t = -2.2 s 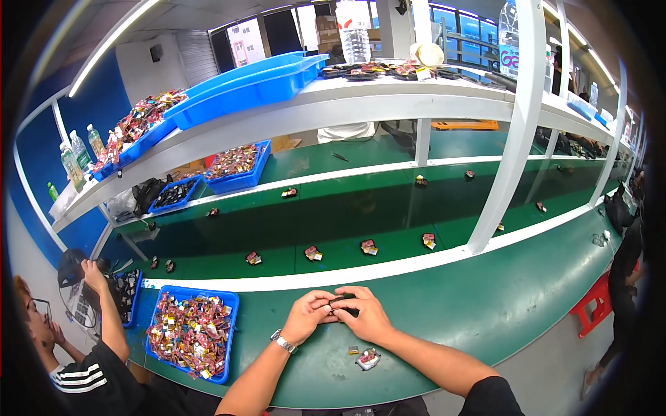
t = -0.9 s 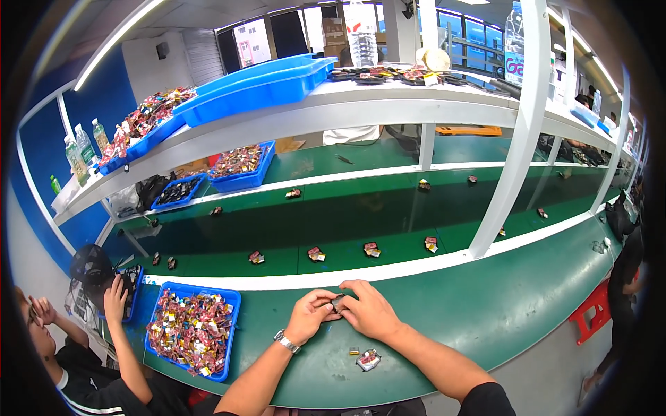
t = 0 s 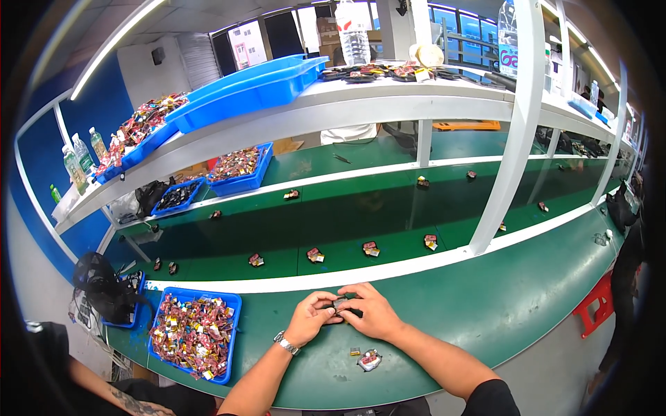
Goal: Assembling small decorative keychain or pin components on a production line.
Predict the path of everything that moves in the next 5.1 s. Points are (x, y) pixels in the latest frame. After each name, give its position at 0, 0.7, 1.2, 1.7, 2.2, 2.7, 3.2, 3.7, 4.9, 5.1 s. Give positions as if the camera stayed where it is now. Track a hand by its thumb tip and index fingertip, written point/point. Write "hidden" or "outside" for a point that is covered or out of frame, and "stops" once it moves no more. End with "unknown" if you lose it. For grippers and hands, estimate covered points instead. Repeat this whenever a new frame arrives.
black and pink component with yellow-edged battery: (339, 306) (338, 306) (337, 305) (336, 304) (337, 305) (339, 308) (343, 297) (364, 282) stops
black and pink component with silver battery: (369, 361) (369, 361) (369, 361) (369, 361) (369, 361) (369, 361) (369, 361) (370, 359) (339, 311) (343, 314)
left hand: (333, 310)/(336, 299) (332, 309)/(335, 297) (332, 307)/(333, 298) (333, 307)/(334, 296) (334, 307)/(336, 298) (334, 309)/(336, 298) (329, 303)/(329, 287) (340, 308)/(344, 304) stops
right hand: (344, 313)/(341, 308) (341, 313)/(337, 307) (341, 311)/(335, 304) (343, 309)/(339, 303) (343, 311)/(340, 303) (345, 309)/(343, 305) (345, 304)/(345, 291) (365, 372)/(377, 343) (348, 316)/(340, 308) (350, 317)/(342, 310)

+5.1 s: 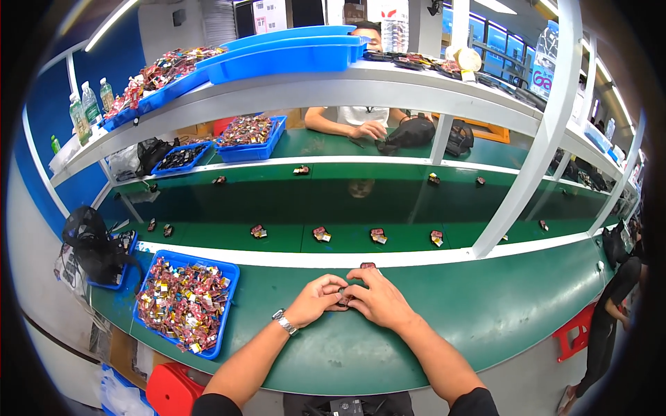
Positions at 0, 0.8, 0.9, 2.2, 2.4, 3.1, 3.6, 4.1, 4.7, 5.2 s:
left hand: (340, 295)/(346, 285) (339, 299)/(347, 287) (338, 297)/(346, 285) (336, 291)/(342, 283) (336, 292)/(340, 284) (332, 292)/(334, 283) (330, 290)/(331, 280) (331, 288)/(333, 277) (334, 289)/(337, 278) (332, 289)/(337, 287)
right hand: (351, 302)/(345, 293) (348, 306)/(346, 300) (348, 304)/(346, 298) (345, 300)/(343, 292) (345, 300)/(342, 292) (343, 299)/(339, 291) (341, 300)/(335, 290) (346, 294)/(345, 287) (345, 293)/(344, 286) (383, 262)/(385, 254)

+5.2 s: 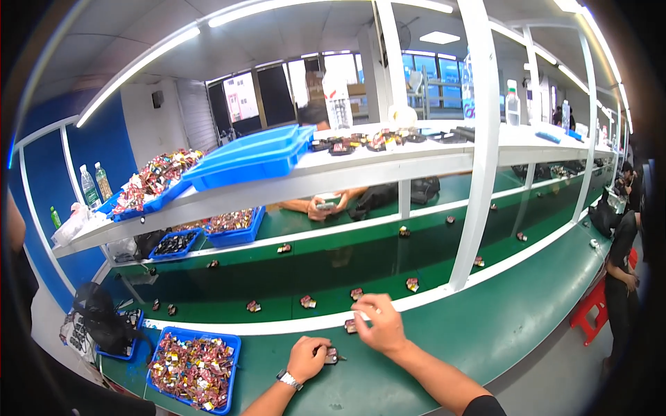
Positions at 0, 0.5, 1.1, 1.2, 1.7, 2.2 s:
flat black rectangular device: (458, 135) (458, 135) hidden hidden hidden (435, 214)
left hand: (323, 346)/(328, 344) (303, 337)/(308, 335) (309, 335)/(314, 333) (309, 335)/(314, 333) (312, 334)/(317, 332) (298, 335)/(304, 332)
right hand: (358, 314)/(356, 308) (451, 123)/(447, 121) (473, 115)/(474, 109) (475, 126)/(476, 116) (469, 111)/(467, 106) (425, 248)/(434, 175)

